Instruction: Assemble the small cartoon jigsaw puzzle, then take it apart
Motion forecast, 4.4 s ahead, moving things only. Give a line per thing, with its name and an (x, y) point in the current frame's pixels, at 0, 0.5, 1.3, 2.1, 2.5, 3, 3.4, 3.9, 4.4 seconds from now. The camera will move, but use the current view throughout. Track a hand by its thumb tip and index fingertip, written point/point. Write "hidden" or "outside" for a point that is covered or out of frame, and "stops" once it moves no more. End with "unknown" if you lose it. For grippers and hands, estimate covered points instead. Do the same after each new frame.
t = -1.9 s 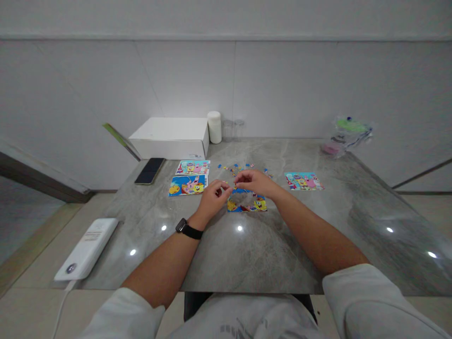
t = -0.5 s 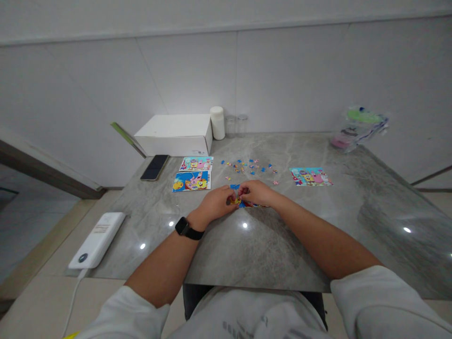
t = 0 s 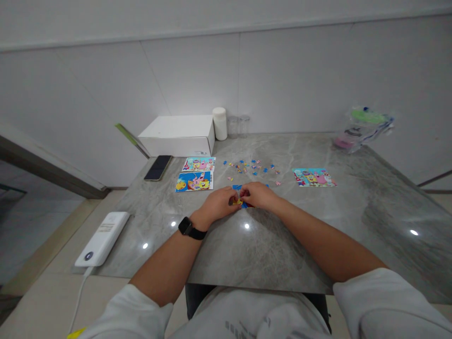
small pink and blue puzzle piece: hidden hidden hidden hidden hidden hidden (241, 165) (249, 187) (248, 193)
left hand: (239, 206)/(237, 203) (240, 207)/(238, 203) (238, 199)/(242, 199) (223, 183)/(224, 181) (225, 181)/(226, 180) (223, 180)/(223, 179) (225, 181)/(224, 179) (235, 193)/(238, 189) (241, 202)/(240, 201)
right hand: (243, 199)/(241, 199) (245, 191)/(243, 191) (262, 170)/(261, 170) (259, 173)/(257, 173) (242, 165)/(242, 165) unknown

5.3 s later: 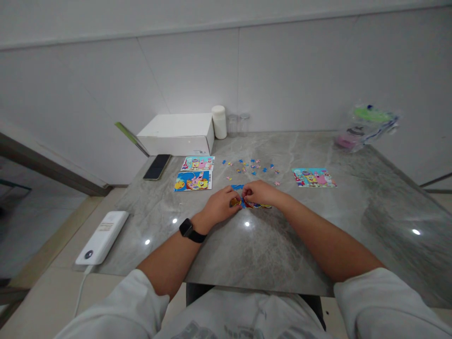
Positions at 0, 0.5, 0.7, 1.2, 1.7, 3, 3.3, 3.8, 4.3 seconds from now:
left hand: (241, 207)/(241, 203) (241, 207)/(246, 202) (241, 207)/(246, 204) (241, 207)/(244, 205) (226, 183)/(230, 182) (219, 174)/(223, 177) (215, 174)/(219, 177) (218, 176)/(222, 179) (227, 181)/(229, 180)
right hand: (247, 198)/(244, 199) (248, 192)/(246, 193) (251, 186)/(250, 186) (256, 181)/(255, 183) (276, 164)/(275, 166) (240, 171)/(240, 168) (240, 173)/(238, 173) (243, 166)/(242, 166) (243, 176)/(245, 175)

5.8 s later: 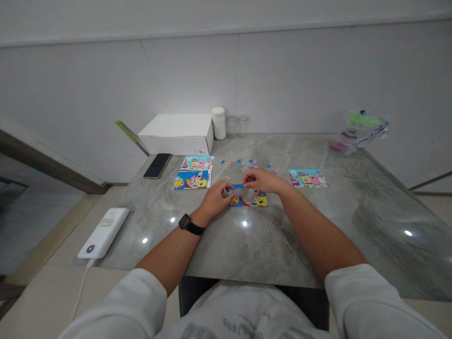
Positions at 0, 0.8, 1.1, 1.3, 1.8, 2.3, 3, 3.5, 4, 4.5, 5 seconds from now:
small multicolored puzzle piece: (244, 186) (241, 196) (241, 195) (241, 196) hidden hidden hidden hidden hidden hidden hidden
left hand: (235, 195)/(234, 191) (239, 205)/(243, 202) (240, 206)/(243, 204) (240, 206)/(243, 204) (237, 197)/(240, 197) (220, 176)/(221, 177) (220, 176)/(219, 170) (224, 179)/(224, 173) stops
right hand: (245, 186)/(244, 186) (244, 192)/(242, 192) (243, 192)/(241, 192) (243, 193)/(241, 193) (252, 174)/(249, 173) (279, 162)/(280, 163) (277, 169)/(277, 169) (276, 172)/(275, 172) (278, 175)/(274, 171) (249, 163)/(249, 163) (245, 168)/(244, 167)

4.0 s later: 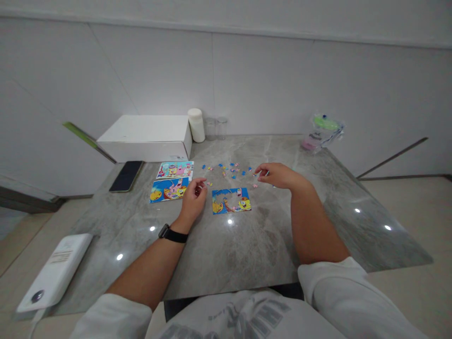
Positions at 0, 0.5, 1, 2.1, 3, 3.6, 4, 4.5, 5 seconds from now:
small blue and yellow puzzle piece: hidden (231, 167) (225, 171) (220, 195) (221, 193) (217, 199) stops
left hand: (205, 188)/(206, 181) (204, 188)/(205, 181) (204, 188)/(205, 181) (220, 197)/(219, 195) (218, 194)/(217, 197) (218, 210)/(216, 199) (217, 210)/(216, 199) (217, 211)/(216, 200) (217, 210)/(220, 202)
right hand: (259, 179)/(255, 175) (231, 167)/(231, 167) (227, 172)/(226, 170) (224, 196)/(221, 196) (223, 193)/(223, 192) (221, 200)/(218, 200) stops

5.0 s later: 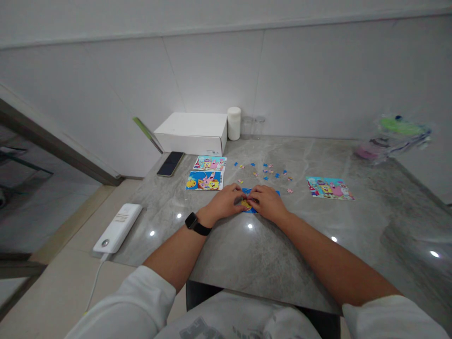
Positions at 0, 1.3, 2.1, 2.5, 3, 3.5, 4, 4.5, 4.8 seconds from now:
left hand: (246, 208)/(249, 200) (236, 183)/(238, 181) (232, 180)/(234, 183) (232, 180)/(234, 184) (234, 180)/(236, 183) (235, 181)/(237, 179) stops
right hand: (248, 201)/(247, 201) (273, 175)/(271, 177) (283, 172)/(281, 175) (283, 172)/(282, 175) (285, 171)/(283, 173) (300, 167)/(303, 159) (288, 171)/(283, 167) (295, 176)/(289, 173) (301, 179)/(296, 176)

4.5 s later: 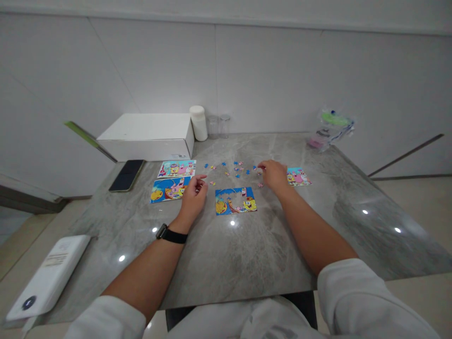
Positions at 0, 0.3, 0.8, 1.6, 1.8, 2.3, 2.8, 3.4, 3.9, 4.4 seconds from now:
small pink patterned puzzle piece: (259, 172) (259, 172) (259, 176) (248, 175) (247, 175) (247, 178) (246, 179) (246, 182) stops
left hand: (206, 185)/(206, 177) (207, 185)/(207, 178) (208, 186)/(209, 179) (212, 188)/(214, 182) (213, 188)/(214, 182) (213, 189)/(214, 183) (213, 189)/(215, 184) (214, 190)/(216, 185) (215, 191)/(216, 185) (219, 195)/(221, 190)
right hand: (264, 170)/(258, 168) (269, 172)/(264, 170) (261, 177)/(260, 175) (247, 175)/(246, 173) (246, 175)/(247, 174) (246, 177)/(247, 175) (246, 182)/(246, 180) stops

